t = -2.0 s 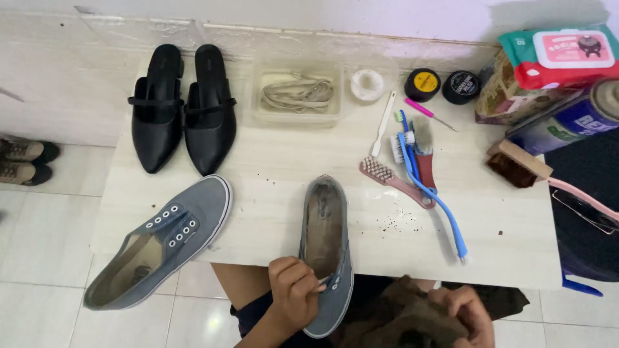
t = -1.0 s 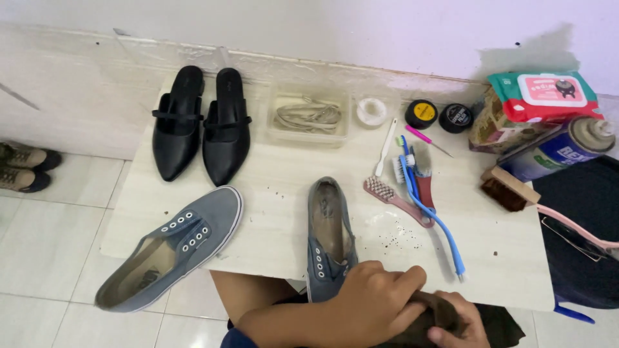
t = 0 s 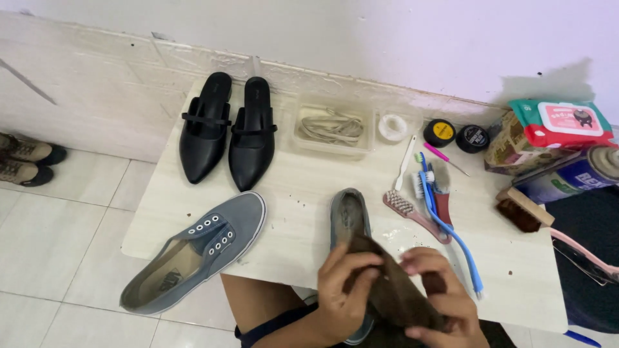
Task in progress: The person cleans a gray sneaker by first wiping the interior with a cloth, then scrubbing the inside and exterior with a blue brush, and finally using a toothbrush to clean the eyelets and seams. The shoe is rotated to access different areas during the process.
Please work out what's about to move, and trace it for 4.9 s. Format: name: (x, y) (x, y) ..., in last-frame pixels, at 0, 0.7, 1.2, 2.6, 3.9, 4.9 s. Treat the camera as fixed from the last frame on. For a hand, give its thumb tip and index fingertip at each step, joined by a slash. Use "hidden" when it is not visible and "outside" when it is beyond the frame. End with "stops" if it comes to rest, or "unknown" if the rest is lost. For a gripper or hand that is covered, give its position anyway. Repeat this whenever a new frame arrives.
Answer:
gray canvas sneaker: (350, 237) (350, 237) (351, 266) (356, 266) (370, 281) (353, 269)
dark brown cloth: (399, 295) (436, 286) (419, 321) (432, 327) (441, 329) (383, 302)
left hand: (373, 265)/(379, 261) (369, 270)/(360, 240) (349, 166)/(376, 192) (344, 180)/(367, 205) (335, 196)/(364, 216) (328, 332)/(325, 306)
right hand: (407, 332)/(425, 325) (436, 272)/(438, 241) (361, 232)/(351, 219) (374, 234)/(359, 220) (389, 275)/(385, 270) (384, 290)/(384, 271)

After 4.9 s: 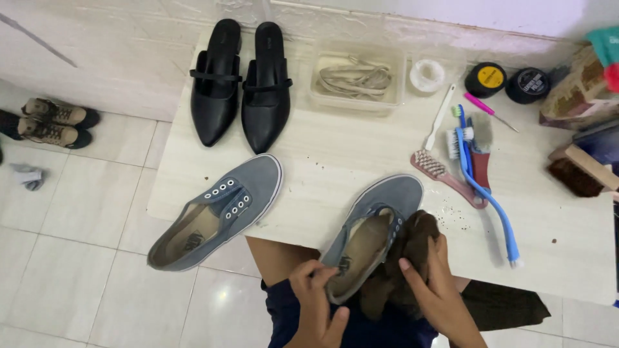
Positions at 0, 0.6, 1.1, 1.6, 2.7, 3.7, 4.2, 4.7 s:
gray canvas sneaker: (370, 237) (389, 239) (372, 213) (371, 195) (374, 200) (374, 249) (375, 250) (388, 260)
dark brown cloth: (401, 269) (392, 280) (387, 244) (429, 267) (429, 275) outside outside outside
left hand: (342, 297)/(340, 271) (397, 210)/(402, 206) (369, 200)/(365, 217) (378, 201)/(374, 217) (352, 185)/(358, 199) (353, 186)/(354, 205) (349, 189)/(347, 203) (369, 197)/(363, 194)
right hand: (403, 257)/(405, 237) (398, 305)/(392, 267) (375, 273)/(377, 248) (387, 226)/(383, 211) (370, 228)/(366, 214) (402, 283)/(390, 279) outside (388, 344)/(365, 331)

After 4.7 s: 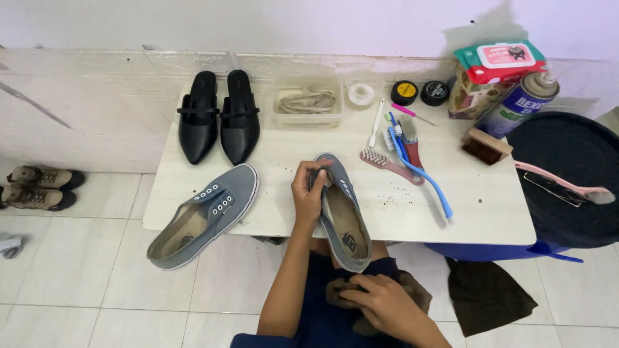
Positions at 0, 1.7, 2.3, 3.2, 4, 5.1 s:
gray canvas sneaker: (342, 213) (317, 168) (333, 196) (324, 178) (326, 192) (323, 194)
dark brown cloth: (377, 298) (339, 241) stops
long-handled blue brush: (423, 173) (452, 78) (387, 70) (441, 163) (368, 257) (363, 241)
left hand: (321, 170)/(318, 170) (276, 229)/(308, 256) (324, 213)/(322, 213) (303, 235)/(284, 193) (329, 233)/(287, 205) (327, 236)/(286, 207)
right hand: (364, 303)/(343, 294) (431, 64)/(426, 65) (367, 76)/(369, 75) (435, 154)/(441, 150) (315, 223)/(313, 218) (313, 229)/(311, 232)

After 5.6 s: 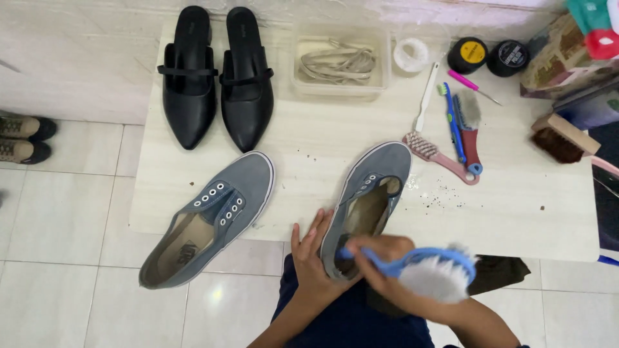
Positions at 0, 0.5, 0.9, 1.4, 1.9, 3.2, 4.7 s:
gray canvas sneaker: (365, 210) (365, 209) (367, 208) (364, 210) (365, 210) (376, 185) (383, 187)
long-handled blue brush: (401, 265) (434, 217) (411, 250) (383, 265) (385, 247) (417, 31) (462, 265)
left hand: (367, 259)/(319, 232) (365, 255)/(320, 227) (368, 256)/(322, 226) (366, 259)/(322, 227) (364, 259)/(321, 230) (364, 234)/(338, 194) (364, 233)/(347, 212)
right hand: (389, 261)/(359, 255) (376, 211)/(373, 210) (362, 243)/(356, 238) (382, 255)/(354, 248) (378, 243)/(356, 235) (391, 47)/(390, 48) (405, 215)/(399, 211)

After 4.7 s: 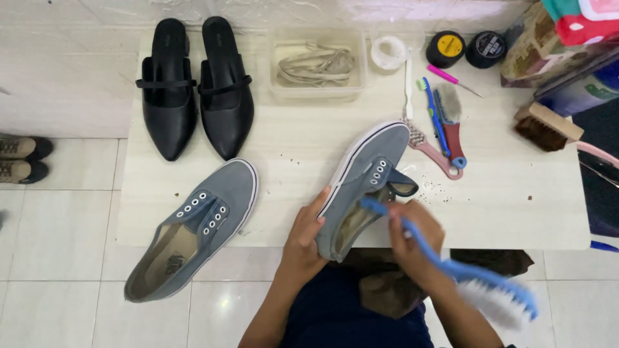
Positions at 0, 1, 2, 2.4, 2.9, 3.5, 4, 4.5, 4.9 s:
long-handled blue brush: (443, 263) (447, 247) (427, 277) (435, 258) (434, 243) (451, 248) (441, 260) (447, 234) (438, 258)
left hand: (346, 235)/(324, 216) (347, 228)/(328, 214) (349, 230)/(327, 215) (350, 230)/(325, 215) (349, 233)/(325, 219) (349, 232)/(327, 217) (350, 234)/(327, 221) (350, 233)/(332, 223) (355, 234)/(339, 229)
right hand: (385, 215)/(380, 212) (379, 217)/(374, 218) (363, 228)/(356, 228) (369, 208)/(357, 205) (366, 222)/(362, 224) (384, 212)/(378, 213) (378, 219)/(372, 219) (393, 193)/(387, 197) (401, 189)/(399, 192)

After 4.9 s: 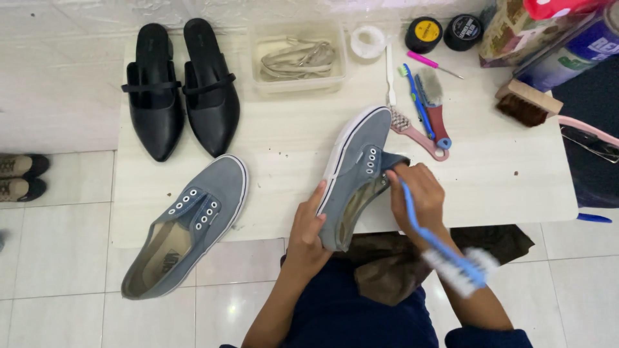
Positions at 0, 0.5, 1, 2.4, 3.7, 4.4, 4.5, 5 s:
long-handled blue brush: (427, 235) (435, 240) (425, 253) (413, 245) (439, 221) (484, 174) (482, 172) (484, 157)
left hand: (346, 219)/(328, 213) (347, 220)/(322, 207) (346, 220)/(316, 201) (346, 221)/(314, 203) (347, 220)/(317, 205) (334, 235)/(294, 185) (309, 221)/(303, 181) (309, 180)/(353, 175)
right hand: (386, 170)/(386, 174) (372, 199)/(365, 201) (368, 196)/(363, 196) (356, 200)/(354, 205) (375, 188)/(367, 194) (482, 190)/(490, 216) (481, 184)/(487, 213) (475, 196)/(495, 191)

